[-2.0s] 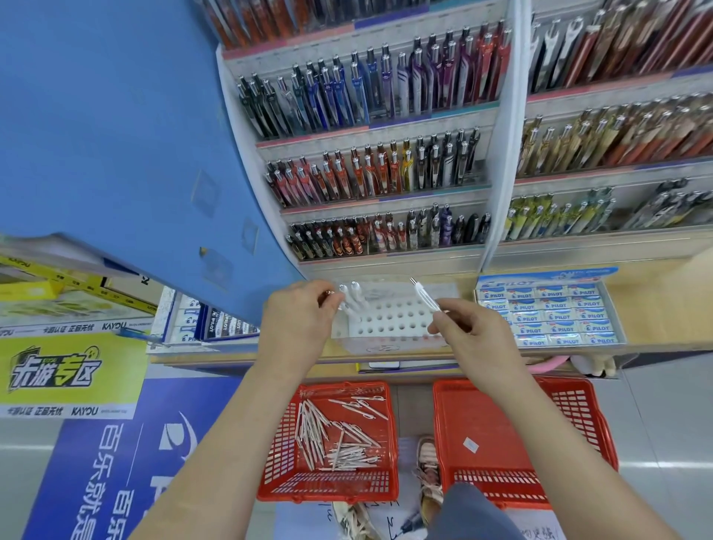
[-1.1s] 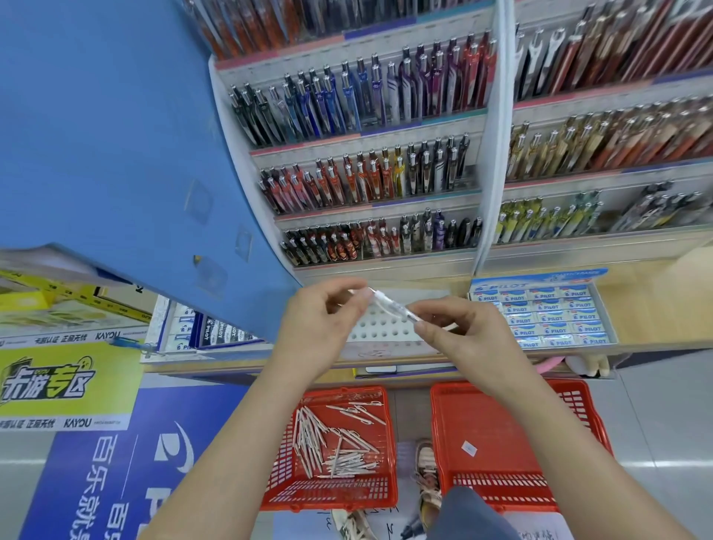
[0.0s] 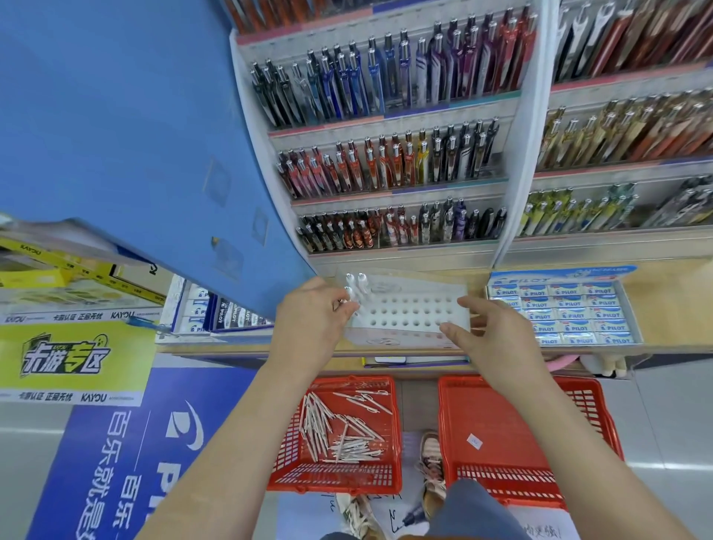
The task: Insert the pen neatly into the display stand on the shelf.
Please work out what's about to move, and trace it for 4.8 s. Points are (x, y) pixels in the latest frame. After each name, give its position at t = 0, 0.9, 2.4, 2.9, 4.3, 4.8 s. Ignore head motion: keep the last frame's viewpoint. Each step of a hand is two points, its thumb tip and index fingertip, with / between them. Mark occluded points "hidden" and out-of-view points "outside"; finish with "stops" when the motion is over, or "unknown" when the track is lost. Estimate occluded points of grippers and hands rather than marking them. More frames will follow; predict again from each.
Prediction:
white retractable pen: hidden hidden hidden hidden (196, 444) (245, 392)
white retractable pen: hidden hidden hidden hidden (248, 475) (352, 422)
white retractable pen: hidden hidden hidden (330, 413) (223, 400) (321, 324)
white retractable pen: hidden hidden hidden (334, 406) (228, 394) (333, 321)
left hand: (357, 297)/(353, 298) (345, 295)/(341, 289) (315, 425)/(305, 418) (309, 424)/(306, 419) (170, 474)/(171, 462) (186, 400)/(190, 392)
right hand: (443, 323)/(457, 297) (464, 311)/(455, 292) (323, 417)/(326, 403) (333, 417)/(340, 421) (223, 404)/(225, 431) (304, 377)/(307, 378)

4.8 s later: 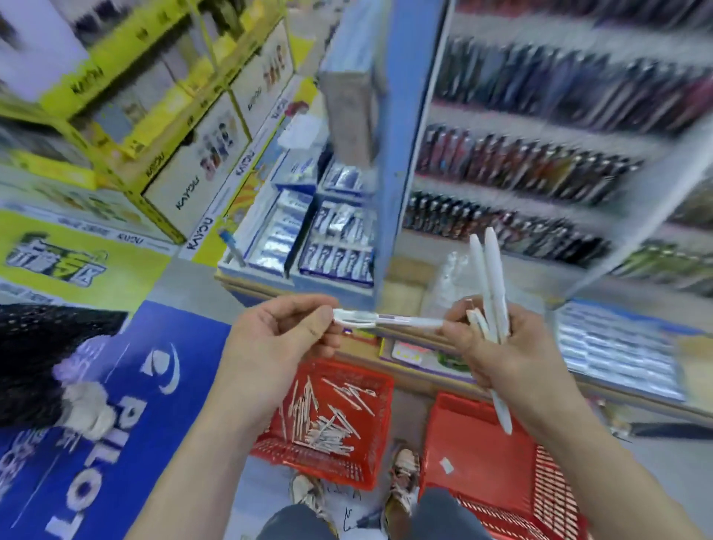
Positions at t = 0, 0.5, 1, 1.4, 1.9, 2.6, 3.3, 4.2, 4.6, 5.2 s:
white retractable pen: (388, 321) (491, 272) (468, 275) (463, 278) hidden hidden hidden hidden hidden hidden
white retractable pen: (492, 376) (590, 385) (569, 378) (567, 366) (571, 345) (501, 261) (476, 275) (487, 264) stops
white retractable pen: (481, 281) (597, 294) (571, 298) (576, 299) (565, 282) (573, 293) (545, 295) (552, 292) (506, 264) (481, 274)
white retractable pen: (497, 281) (608, 297) (581, 301) (588, 302) (579, 286) (591, 299) (572, 306) (648, 290) (568, 303) (546, 305)
left hand: (330, 311)/(339, 304) (460, 253)/(475, 252) (472, 257)/(461, 262) (465, 264)/(461, 267) (562, 279)/(551, 286) (487, 234)/(501, 239) (488, 256)/(479, 252) (515, 280)/(533, 272) (484, 240)/(497, 246) (482, 263)/(476, 264)
right hand: (441, 325)/(451, 326) (570, 316)/(559, 310) (557, 306)/(545, 304) (563, 305)/(542, 304) (551, 301)/(537, 311) (570, 312)/(558, 307) (550, 316)/(538, 309) (597, 283)/(584, 290) (575, 303)/(565, 302) (553, 320)/(543, 310)

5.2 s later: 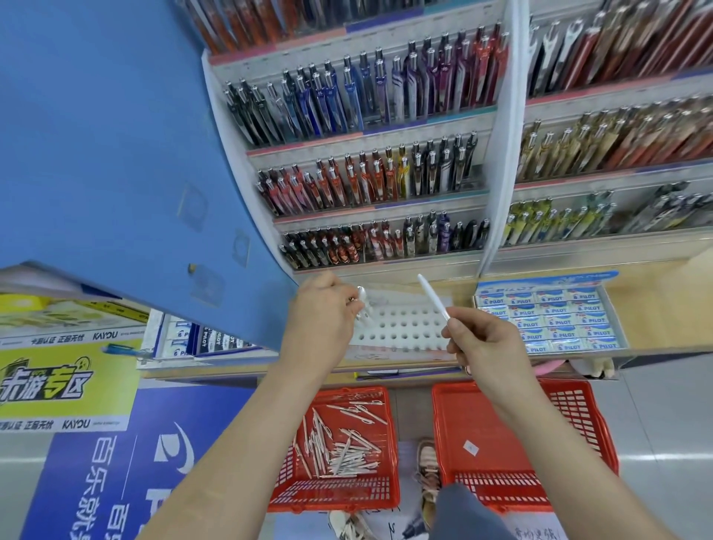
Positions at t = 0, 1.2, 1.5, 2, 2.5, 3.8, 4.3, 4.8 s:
white retractable pen: (440, 310) (349, 308) (340, 323) (347, 319) hidden hidden hidden hidden
white retractable pen: hidden hidden hidden hidden hidden hidden (322, 423) (278, 448)
left hand: (359, 293)/(358, 293) (306, 295)/(315, 296) (330, 310)/(329, 315) (348, 309)/(340, 306) (338, 312)/(333, 301) (306, 453)/(297, 454) (310, 445)/(311, 446) (274, 449)/(274, 451)
right hand: (451, 323)/(440, 315) (421, 329)/(425, 327) (411, 349)/(409, 348) (434, 332)/(447, 300) (447, 316)/(446, 296) (316, 434)/(324, 420) (322, 428)/(326, 429) (278, 455)/(279, 465)

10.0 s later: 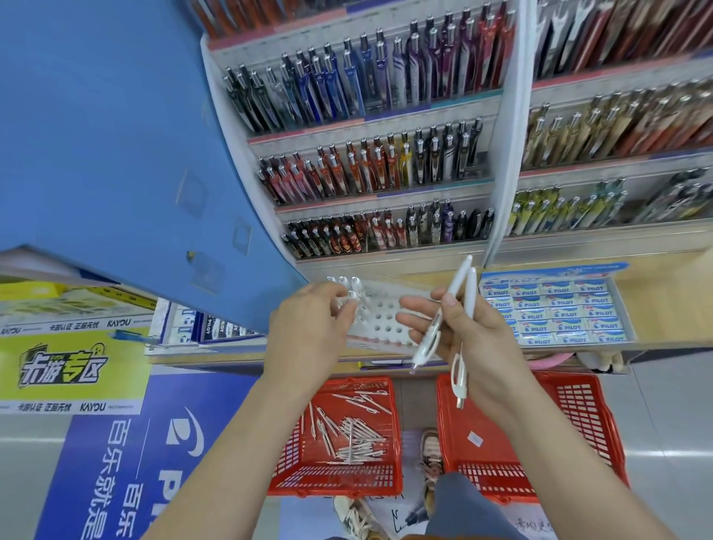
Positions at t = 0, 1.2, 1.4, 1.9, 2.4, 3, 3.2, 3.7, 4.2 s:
white retractable pen: (442, 314) (345, 333) (346, 328) (343, 321) (344, 323) hidden hidden hidden hidden
white retractable pen: (465, 334) (426, 334) (424, 334) (436, 325) (442, 332) (404, 316) (370, 312) (346, 324) (347, 317)
left hand: (355, 296)/(351, 295) (313, 315)/(314, 315) (330, 320)/(329, 322) (337, 312)/(333, 324) (335, 313)/(340, 310) (357, 327)/(355, 315) (326, 309)/(325, 293) (337, 309)/(338, 309) (344, 311)/(338, 309)
right hand: (443, 294)/(429, 296) (403, 347)/(407, 352) (404, 346)/(407, 351) (413, 332)/(414, 345) (454, 292)/(426, 303) (431, 304)/(432, 303) (414, 317)/(417, 310) (410, 344)/(405, 349) (424, 333)/(430, 324)

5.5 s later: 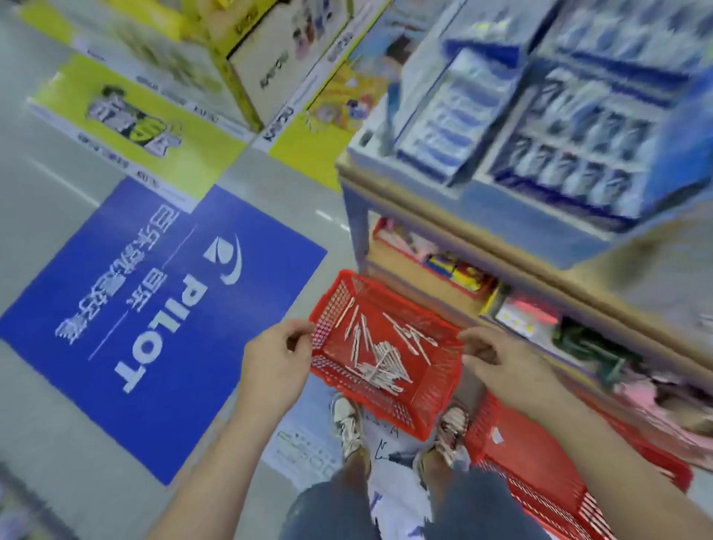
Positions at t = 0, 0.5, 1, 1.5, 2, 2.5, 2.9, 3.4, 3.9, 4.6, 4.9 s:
white retractable pen: hidden hidden hidden (353, 334) (319, 298) (397, 269) outside outside outside outside hidden
bunch of white pens: (412, 337) (412, 337) (407, 333) (375, 335) (369, 301) (513, 271) outside outside outside outside outside
left hand: (305, 335)/(318, 328) (347, 347)/(345, 346) (357, 337)/(353, 333) (357, 328)/(348, 321) (296, 275)/(302, 269) (350, 238)/(357, 212) outside outside outside outside outside
right hand: (464, 364)/(452, 344) (403, 348)/(400, 338) (397, 343)/(402, 329) (358, 330)/(355, 335) (331, 300)/(339, 320) (466, 299)/(488, 326) outside outside outside outside outside

